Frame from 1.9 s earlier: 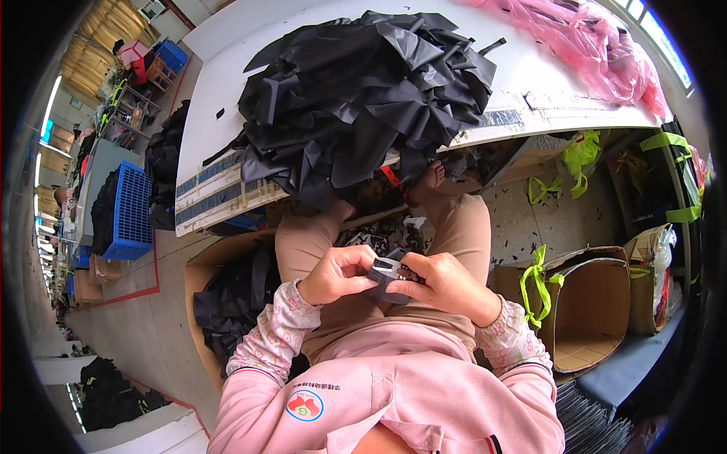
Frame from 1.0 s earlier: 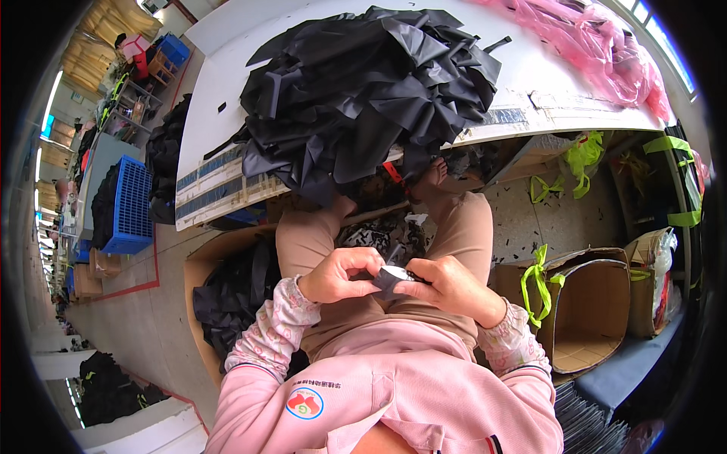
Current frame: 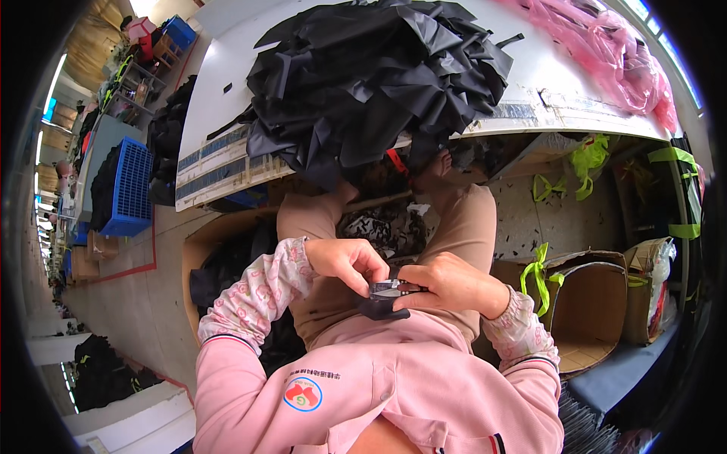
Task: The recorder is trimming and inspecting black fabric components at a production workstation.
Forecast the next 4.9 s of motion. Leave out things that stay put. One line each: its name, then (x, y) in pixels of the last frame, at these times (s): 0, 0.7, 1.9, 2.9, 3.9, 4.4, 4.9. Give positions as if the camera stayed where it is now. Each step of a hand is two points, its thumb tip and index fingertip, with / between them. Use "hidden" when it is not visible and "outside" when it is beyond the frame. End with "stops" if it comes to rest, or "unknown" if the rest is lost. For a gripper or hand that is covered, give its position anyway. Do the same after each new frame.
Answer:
metal thread snips: (400, 288) (403, 285) (402, 257) (399, 245) (425, 202) (420, 217) (414, 233)
black fabric piece: (382, 304) (382, 303) (390, 250) hidden hidden hidden hidden
black fabric piece: hidden hidden hidden hidden (299, 153) (338, 251) (371, 270)
left hand: (369, 298)/(372, 297) (369, 299)/(375, 298) (382, 259)/(384, 253) (315, 166)/(314, 162) (345, 216)/(340, 196) (395, 304)/(402, 302) (362, 275)/(366, 272)
right hand: (401, 307)/(414, 289) (405, 304)/(419, 287) (396, 272)/(420, 265) (391, 253)/(404, 243) (414, 203)/(399, 203) (361, 260)/(359, 238) (398, 258)/(395, 255)

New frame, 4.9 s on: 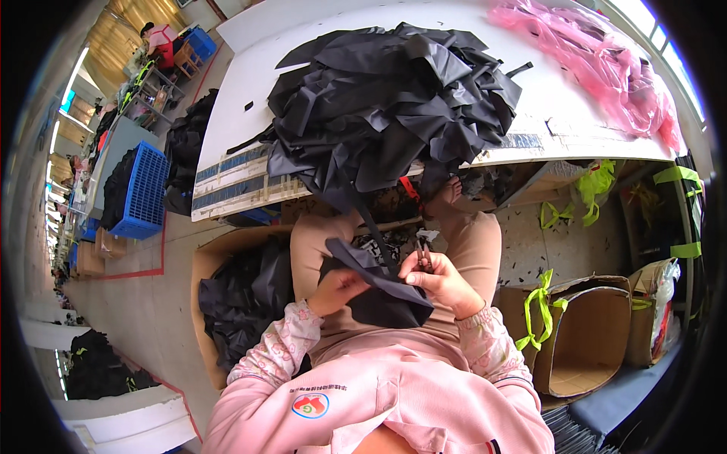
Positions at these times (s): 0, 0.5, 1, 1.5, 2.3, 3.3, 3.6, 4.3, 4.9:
metal thread snips: (424, 257) (437, 265) (434, 242) (446, 228) (473, 233) (438, 252) (426, 258) (429, 258) (438, 247)
black fabric piece: (381, 291) (393, 293) (392, 273) (401, 235) (410, 244) (431, 251) (422, 236) (405, 262) (400, 276)
left hand: (371, 295)/(375, 293) (386, 278)/(390, 233) (372, 253)/(366, 246) (365, 241)/(369, 200) (387, 255)/(401, 249) (388, 259)/(390, 241) (395, 260)/(397, 247) (396, 262)/(393, 253) (397, 280)/(404, 271)
right hand: (408, 280)/(405, 277) (419, 288)/(417, 282) (427, 264)/(432, 259) (421, 240)/(423, 234) (448, 234)/(454, 234) (469, 243)/(476, 227) (407, 261)/(417, 246) (409, 267)/(418, 262) (412, 265)/(413, 257)

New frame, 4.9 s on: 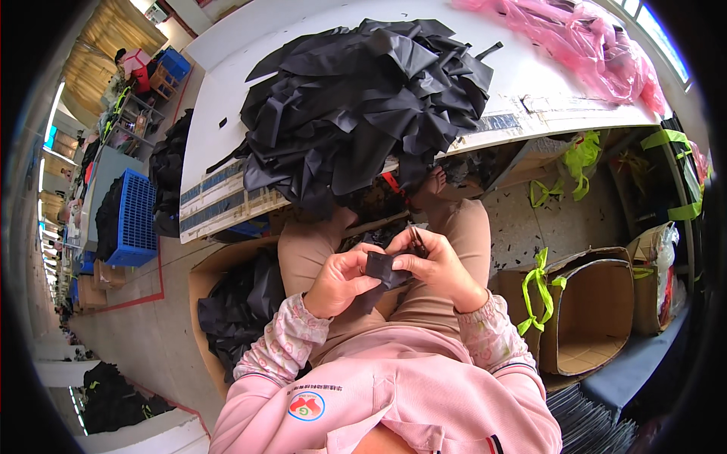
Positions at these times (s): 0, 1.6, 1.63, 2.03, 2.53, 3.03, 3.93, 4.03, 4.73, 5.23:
metal thread snips: (417, 242) (388, 266) (388, 266) (390, 265) (397, 268) (397, 274) (400, 290) (400, 292) (393, 299) (392, 304)
black fabric piece: (382, 276) (374, 241) (374, 241) (378, 245) (378, 266) (384, 273) (376, 299) (376, 299) (376, 309) (378, 314)
left hand: (379, 280)/(385, 270) (374, 269)/(374, 262) (374, 269)/(374, 263) (377, 275)/(375, 266) (369, 276)/(373, 272) (376, 288)/(382, 281) (359, 303)/(363, 299) (359, 303)/(364, 300) (364, 310)/(370, 308) (369, 316)/(372, 316)
right hand: (392, 263)/(393, 255) (377, 280)/(393, 288) (377, 280)/(393, 289) (379, 279)/(396, 290) (392, 288)/(409, 289) (390, 295)/(414, 282) (398, 313)/(417, 294) (398, 317)/(419, 295) (396, 320)/(410, 299) (396, 322)/(412, 303)

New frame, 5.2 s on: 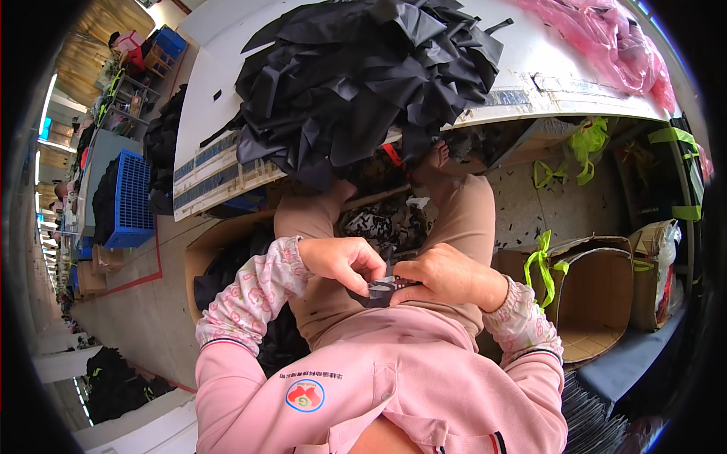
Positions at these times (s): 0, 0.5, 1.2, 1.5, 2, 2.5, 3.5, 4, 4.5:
metal thread snips: (393, 284) (423, 235) (401, 247) (397, 248) (423, 233) (419, 218) (435, 238) (419, 194) hidden
black fabric piece: (377, 294) (379, 238) (386, 227) (387, 228) (305, 241) hidden hidden hidden hidden
black fabric piece: hidden hidden hidden hidden hidden hidden (373, 4) (317, 153) (354, 240)
left hand: (368, 296)/(372, 296) (368, 247)/(375, 241) (377, 249)/(380, 242) (378, 253)/(381, 246) (273, 251)/(267, 247) (274, 329)/(265, 329) (340, 15)/(346, 9) (343, 261)/(362, 251) (300, 284)/(298, 291)
right hand: (397, 303)/(413, 283) (414, 252)/(440, 247) (391, 269)/(419, 258) (390, 265)/(419, 256) (415, 248)/(437, 240) (410, 229)/(426, 221) (424, 242)/(432, 239) (395, 186)/(395, 174) (379, 261)/(365, 237)

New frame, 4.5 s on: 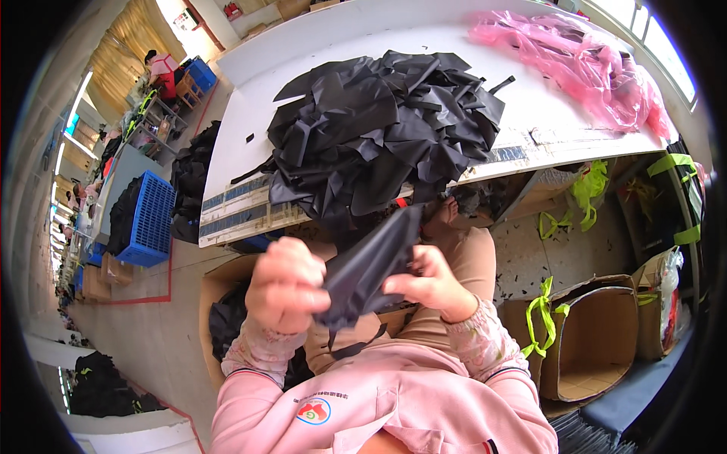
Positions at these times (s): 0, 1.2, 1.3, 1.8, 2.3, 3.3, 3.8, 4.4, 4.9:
metal thread snips: hidden (452, 261) (456, 259) (471, 247) (477, 245) (423, 260) (421, 267) (425, 267) (420, 261)
black fabric piece: (369, 270) (398, 231) (400, 246) (407, 239) (408, 267) (401, 285) (401, 284) (402, 292) (401, 290)
left hand: (326, 297)/(324, 302) (379, 238)/(386, 224) (389, 264)/(390, 249) (369, 242)/(370, 237) (374, 253)/(368, 241) (386, 263)/(383, 235) (377, 258)/(380, 259) (388, 264)/(390, 260) (386, 276)/(387, 266)
right hand: (388, 291)/(377, 271) (417, 262)/(423, 256) (425, 255)/(430, 255) (444, 242)/(448, 245) (453, 240)/(457, 244) (401, 262)/(410, 250) (404, 270)/(409, 259) (400, 270)/(410, 263) (396, 262)/(409, 258)

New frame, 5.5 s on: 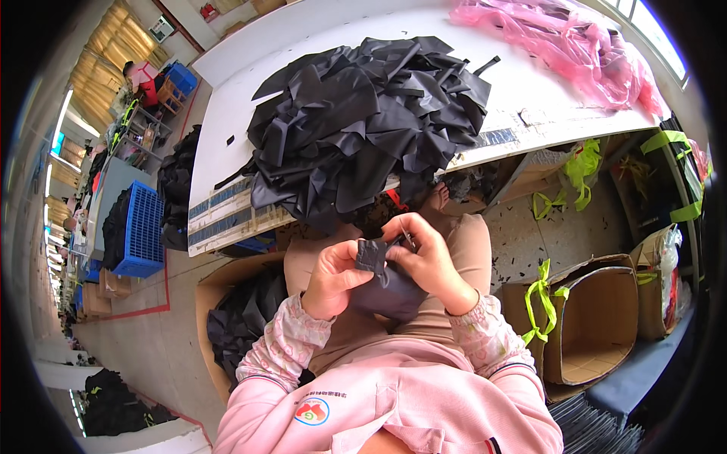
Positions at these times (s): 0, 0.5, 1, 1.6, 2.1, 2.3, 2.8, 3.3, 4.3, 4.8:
metal thread snips: (408, 239) (385, 263) (382, 267) (390, 267) (395, 270) (393, 270) (394, 269) (402, 270) (403, 280) (405, 289)
black fabric piece: (384, 279) (370, 241) (371, 245) (374, 248) (378, 258) (378, 257) (377, 256) (378, 265) (387, 288) (384, 304)
left hand: (370, 279)/(373, 266) (363, 259)/(360, 253) (372, 269)/(367, 261) (375, 275)/(370, 267) (374, 278)/(375, 272) (375, 278)/(376, 270) (374, 278)/(375, 270) (373, 281)/(374, 275) (379, 296)/(378, 290) (365, 302)/(369, 299)
right hand: (386, 253)/(390, 232) (381, 279)/(385, 286) (369, 282)/(392, 277) (377, 278)/(397, 276) (382, 282)/(401, 277) (380, 282)/(399, 278) (382, 280)/(401, 279) (396, 285)/(410, 285) (398, 296)/(419, 289) (404, 310)/(417, 297)

